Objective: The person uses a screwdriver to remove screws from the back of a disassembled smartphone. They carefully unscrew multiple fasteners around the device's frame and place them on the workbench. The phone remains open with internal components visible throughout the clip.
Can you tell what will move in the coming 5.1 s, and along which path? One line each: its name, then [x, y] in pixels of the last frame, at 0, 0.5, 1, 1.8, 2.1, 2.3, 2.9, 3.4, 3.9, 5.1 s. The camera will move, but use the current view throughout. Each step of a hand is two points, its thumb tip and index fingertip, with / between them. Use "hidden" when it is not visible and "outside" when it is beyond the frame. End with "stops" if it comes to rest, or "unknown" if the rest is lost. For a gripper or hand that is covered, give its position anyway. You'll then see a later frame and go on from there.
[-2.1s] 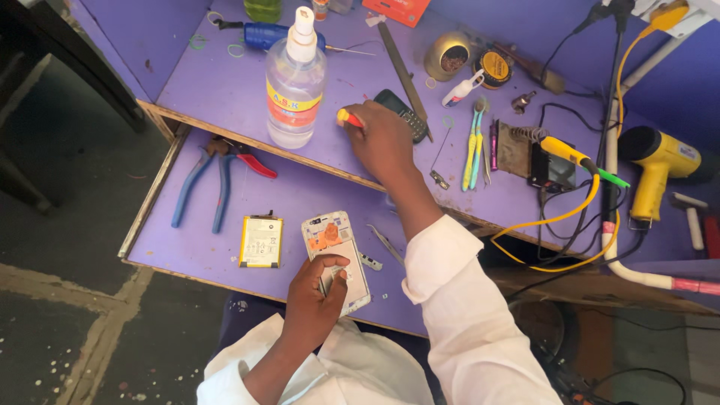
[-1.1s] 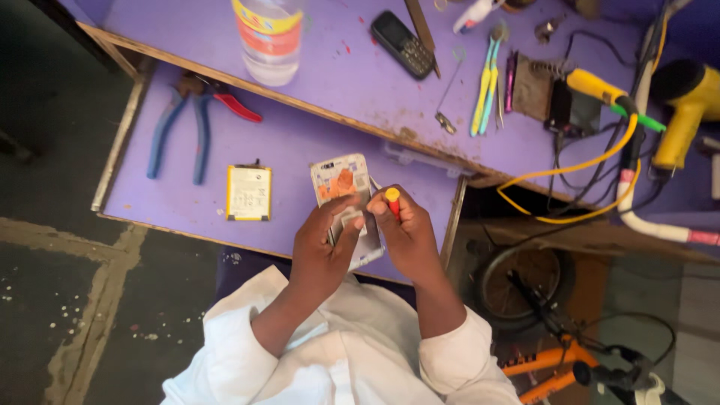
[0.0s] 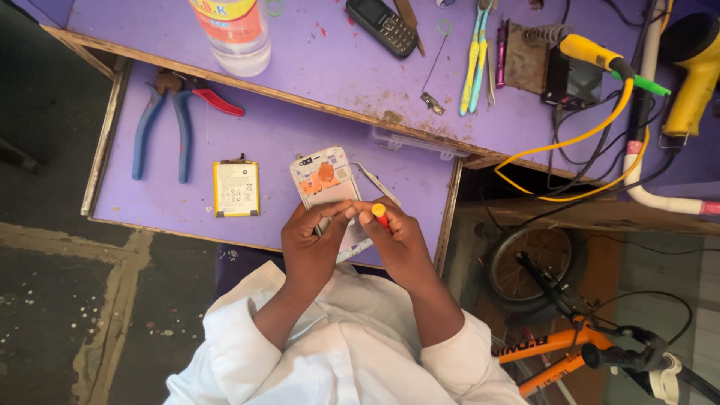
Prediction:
red and yellow screwdriver: [381, 217] [391, 204] [404, 222] [400, 221] [394, 223] [393, 222] [394, 217] [379, 211] [378, 211] [368, 218]
opened white smartphone: [332, 204] [336, 206] [343, 210] [343, 204] [343, 206] [343, 205] [351, 209] stops
left hand: [349, 215]/[347, 202] [344, 209]/[342, 210] [357, 222]/[351, 216] [361, 221]/[351, 212] [360, 222]/[354, 213] [361, 220]/[353, 212] [368, 227]/[367, 212] stops
right hand: [365, 217]/[351, 209] [383, 205]/[373, 189] [401, 231]/[439, 216] [395, 230]/[430, 221] [388, 229]/[419, 223] [385, 227]/[418, 222] [387, 223]/[427, 220] [373, 218]/[410, 215] [371, 219]/[407, 214] [359, 237]/[394, 219]

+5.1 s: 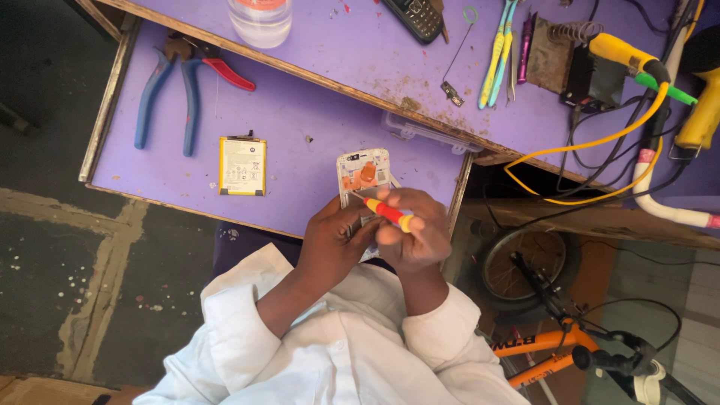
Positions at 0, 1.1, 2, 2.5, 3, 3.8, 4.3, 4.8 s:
red and yellow screwdriver: [386, 211] [390, 208] [387, 203] [388, 205] [390, 199] [390, 193] [392, 201] [394, 205]
opened white smartphone: [367, 204] [371, 210] [365, 211] [371, 218] [367, 207] [373, 209] [367, 206] [376, 215]
left hand: [378, 223]/[378, 208] [377, 232]/[379, 213] [376, 229]/[379, 210] [378, 240]/[383, 214] [375, 228]/[377, 204] [379, 231]/[380, 211] [378, 224]/[379, 205] [383, 237]/[386, 211]
right hand: [375, 230]/[415, 215] [376, 218]/[412, 207] [385, 211]/[426, 196] [370, 221]/[396, 197] [379, 199]/[413, 189] [375, 201]/[411, 188] [385, 203]/[412, 196] [372, 216]/[418, 203]

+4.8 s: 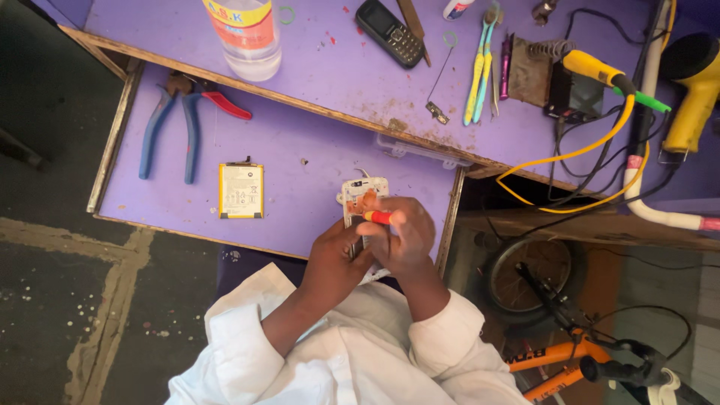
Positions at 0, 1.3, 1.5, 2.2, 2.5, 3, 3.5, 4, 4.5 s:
red and yellow screwdriver: [379, 217] [380, 204] [399, 207] [319, 28] [305, 17] [310, 45] [325, 58] [366, 124] [405, 227]
opened white smartphone: [367, 228] [361, 213] [358, 211] [304, 195] [294, 185] [301, 210] [312, 224] [311, 225] [356, 213]
left hand: [374, 250]/[376, 225] [372, 233]/[369, 205] [365, 232]/[369, 210] [312, 212]/[317, 196] [303, 204]/[307, 187] [308, 225]/[310, 210] [322, 237]/[323, 226] [326, 238]/[320, 221] [368, 230]/[368, 218]
right hand: [360, 229]/[399, 214] [371, 207]/[410, 198] [390, 208]/[431, 200] [303, 32]/[306, 25] [300, 21]/[300, 16] [314, 53]/[327, 42] [324, 67]/[339, 54] [349, 129]/[357, 125] [382, 223]/[377, 229]

